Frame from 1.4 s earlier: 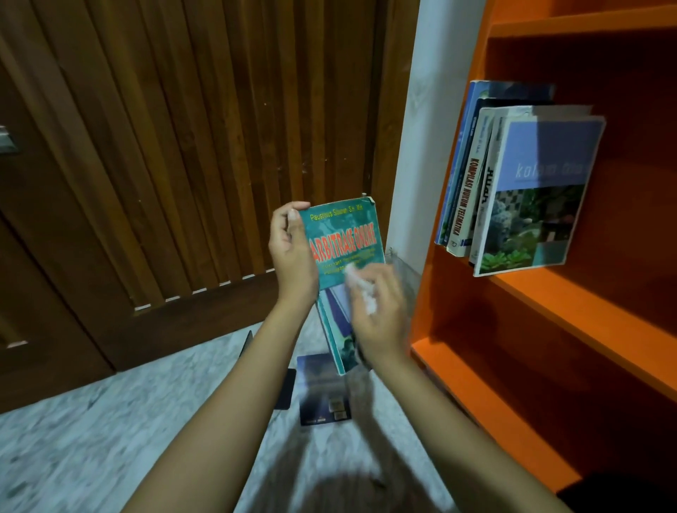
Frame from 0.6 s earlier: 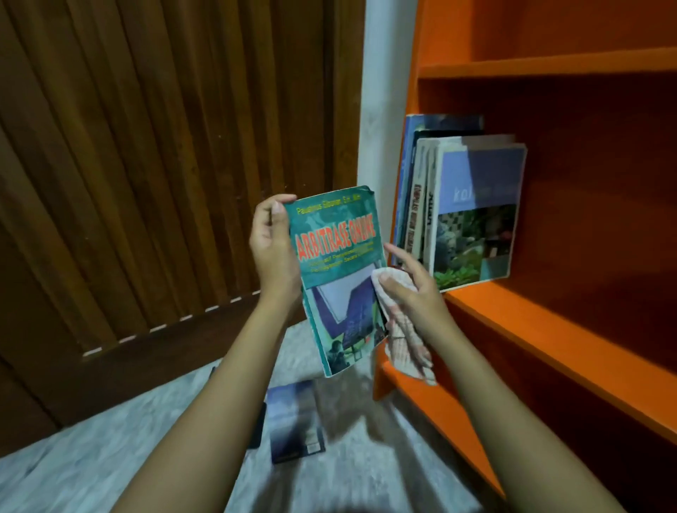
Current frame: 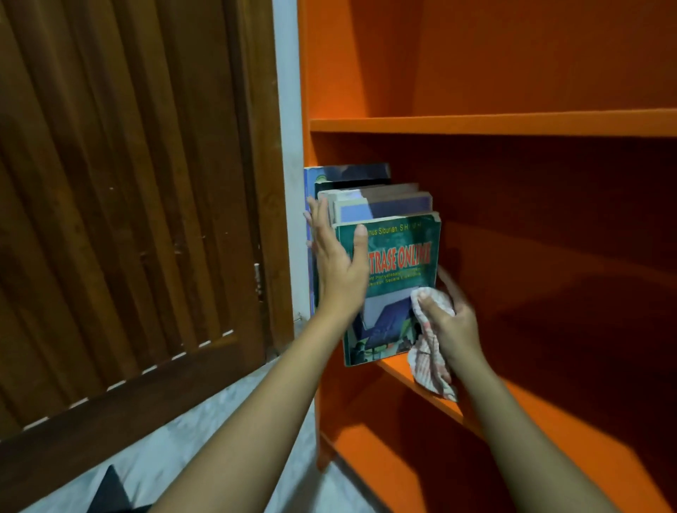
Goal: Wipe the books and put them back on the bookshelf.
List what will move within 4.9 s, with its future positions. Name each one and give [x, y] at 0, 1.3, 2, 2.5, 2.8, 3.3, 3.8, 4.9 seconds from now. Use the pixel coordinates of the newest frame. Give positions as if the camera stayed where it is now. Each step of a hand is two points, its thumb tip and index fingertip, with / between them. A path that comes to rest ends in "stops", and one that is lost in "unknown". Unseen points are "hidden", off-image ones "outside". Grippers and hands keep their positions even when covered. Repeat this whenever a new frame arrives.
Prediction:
green book with red title: [389, 288] [398, 279] [408, 276] stops
blue paperback with yellow sun: outside outside outside outside [218, 511] [216, 511] [218, 511] [191, 442]
white cloth with pink stripes: [428, 341] [449, 333] [284, 472] outside outside outside outside [236, 473]
left hand: [362, 226]/[325, 197] [367, 256]/[345, 204] [228, 405]/[223, 383] outside outside outside outside [156, 440]/[149, 423]
right hand: [417, 289]/[429, 264] [442, 283]/[441, 290] [263, 421]/[268, 415] [247, 512]/[256, 495] outside/[244, 507] outside/[244, 501] outside/[242, 502] [220, 459]/[222, 421]

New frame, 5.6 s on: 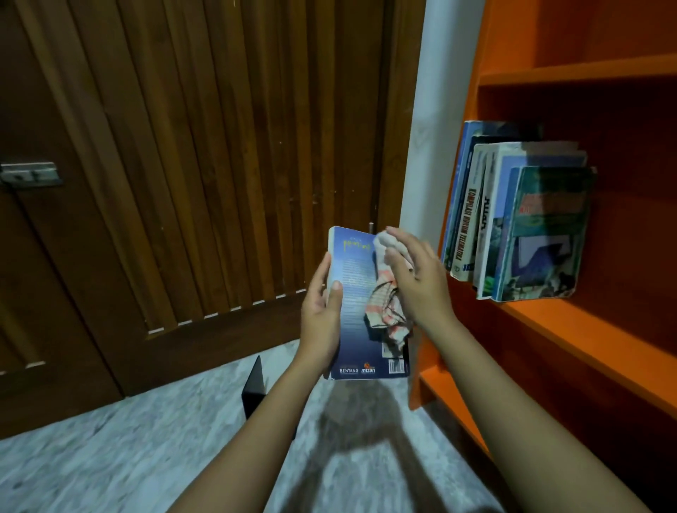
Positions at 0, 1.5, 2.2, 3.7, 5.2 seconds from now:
blue paperback with yellow sun: [365, 304] [348, 292] [361, 303] [352, 326] [340, 297]
white cloth with pink stripes: [387, 296] [394, 342] [404, 348] [387, 346] [349, 391]
left hand: [342, 282]/[333, 253] [314, 275]/[303, 249] [329, 283]/[320, 258] [311, 270]/[303, 250] [286, 256]/[284, 239]
right hand: [391, 248]/[386, 227] [394, 291]/[394, 271] [385, 319]/[398, 289] [389, 302]/[391, 290] [342, 345]/[335, 325]

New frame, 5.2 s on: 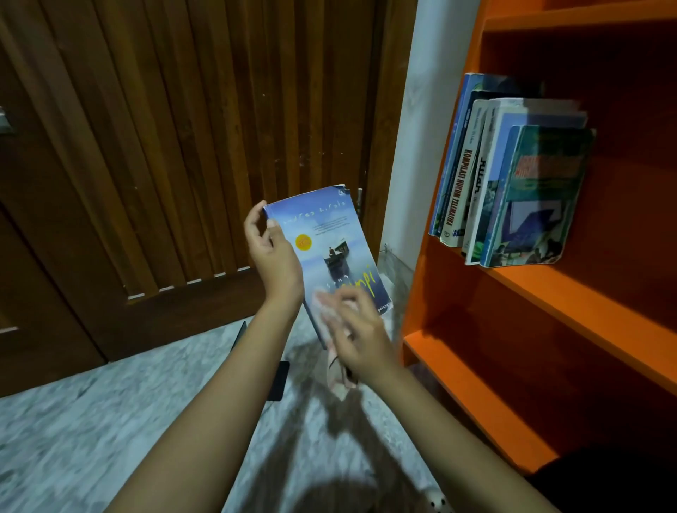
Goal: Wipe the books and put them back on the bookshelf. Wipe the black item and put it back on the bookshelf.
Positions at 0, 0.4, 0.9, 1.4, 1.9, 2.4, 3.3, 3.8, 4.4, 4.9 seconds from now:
blue paperback with yellow sun: [328, 261] [341, 266] [490, 215] [528, 214] [521, 213] [531, 208] [534, 202] stops
white cloth with pink stripes: [336, 354] [391, 314] [525, 265] [551, 255] [546, 249] [568, 250] [352, 279] [301, 351] [313, 341] [358, 289]
black L-shaped metal bookend: [277, 378] [277, 378] [277, 378] [277, 378] [277, 378] [277, 378] [277, 378] [248, 335] [256, 306] [278, 218]
left hand: [272, 216]/[269, 198] [289, 209]/[289, 192] [476, 135]/[473, 93] [542, 172]/[513, 119] [534, 176]/[511, 125] [533, 174]/[513, 125] [278, 247]/[274, 239] [248, 331]/[241, 316] [237, 310]/[233, 291] [277, 237]/[278, 214]
right hand: [330, 309]/[323, 290] [390, 270]/[388, 251] [532, 201]/[552, 171] [568, 210]/[585, 186] [565, 206]/[572, 194] [594, 202]/[599, 192] [346, 247]/[344, 238] [308, 322]/[307, 323] [311, 318]/[311, 314] [350, 271]/[347, 263]

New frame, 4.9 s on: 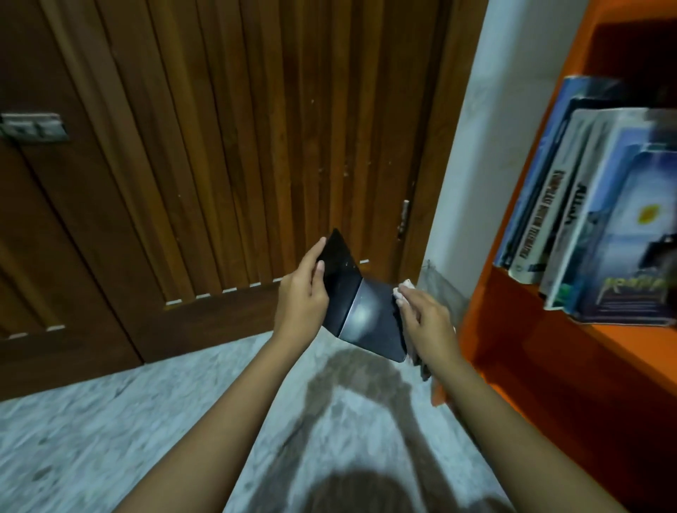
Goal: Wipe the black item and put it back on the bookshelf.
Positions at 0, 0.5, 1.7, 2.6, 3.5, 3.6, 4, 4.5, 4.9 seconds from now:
white cloth with pink stripes: [407, 323] [413, 301] [350, 380] [377, 337] [367, 290] [366, 290] [365, 291] [352, 314] [348, 326]
black L-shaped metal bookend: [354, 304] [393, 318] [360, 348] [389, 328] [421, 357] [419, 355] [421, 355] [415, 347] [406, 343]
left hand: [321, 263]/[324, 237] [356, 253]/[360, 226] [313, 283]/[320, 263] [320, 290]/[315, 263] [339, 293]/[347, 264] [342, 295]/[350, 264] [344, 297]/[349, 267] [328, 300]/[335, 275] [322, 308]/[326, 283]
right hand: [400, 301]/[395, 291] [413, 295]/[408, 277] [352, 374]/[340, 369] [406, 309]/[410, 296] [372, 271]/[378, 243] [372, 272]/[377, 244] [366, 282]/[369, 253] [347, 314]/[345, 285] [341, 329]/[332, 303]

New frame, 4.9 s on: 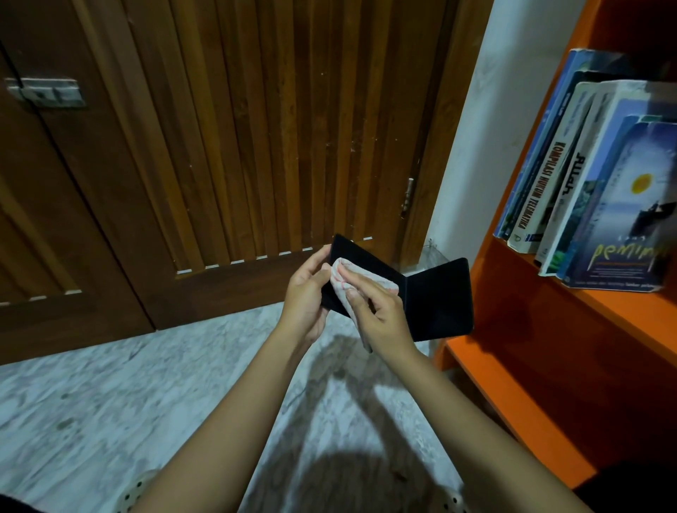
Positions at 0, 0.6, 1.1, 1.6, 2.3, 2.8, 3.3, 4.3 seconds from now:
white cloth with pink stripes: [354, 286] [359, 312] [355, 311] [374, 334] [417, 316] [420, 279] [399, 248] [386, 269]
black L-shaped metal bookend: [408, 298] [399, 303] [388, 306] [359, 303] [370, 298] [377, 294] [370, 300] [368, 287]
left hand: [331, 269]/[335, 247] [319, 285]/[323, 263] [322, 285]/[319, 266] [347, 254]/[338, 242] [339, 275]/[342, 241] [353, 273]/[355, 244] [362, 270]/[361, 238] [358, 271]/[353, 240]
right hand: [348, 288]/[340, 265] [354, 325]/[345, 301] [345, 323]/[341, 300] [371, 296]/[370, 279] [415, 276]/[418, 259] [425, 255]/[429, 239] [384, 248]/[394, 219] [382, 269]/[393, 244]

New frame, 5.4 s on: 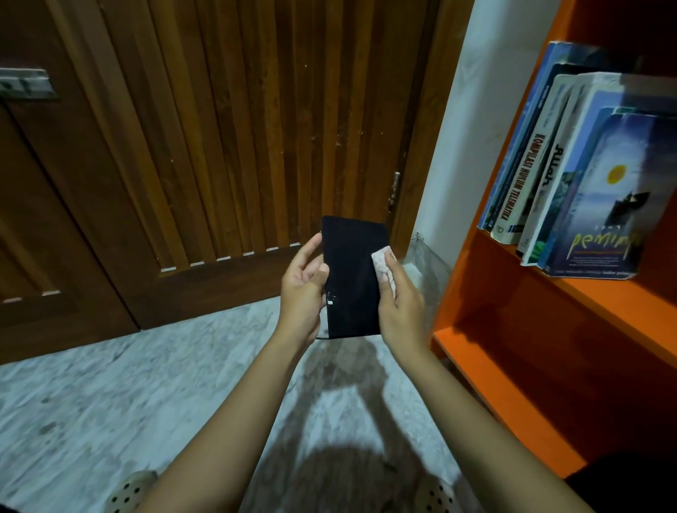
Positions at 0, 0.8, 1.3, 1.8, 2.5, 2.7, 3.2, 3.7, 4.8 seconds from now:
white cloth with pink stripes: [383, 269] [347, 294] [368, 303] [367, 317] [379, 321] [383, 319] [373, 290] [357, 295] [344, 310]
black L-shaped metal bookend: [353, 278] [338, 264] [336, 271] [327, 273] [336, 310] [341, 321] [346, 317] [331, 331] [332, 281]
left hand: [332, 262]/[322, 236] [312, 266]/[309, 235] [307, 264]/[300, 237] [296, 261]/[287, 239] [326, 278]/[323, 259] [323, 275]/[338, 264] [330, 274]/[341, 261] [311, 274]/[327, 259] [296, 269]/[306, 250]
right hand: [382, 276]/[387, 251] [326, 312]/[312, 284] [374, 325]/[366, 294] [362, 321]/[362, 294] [363, 296]/[367, 274] [364, 287]/[369, 267] [366, 292]/[369, 265] [329, 313]/[318, 283] [327, 336]/[308, 308]

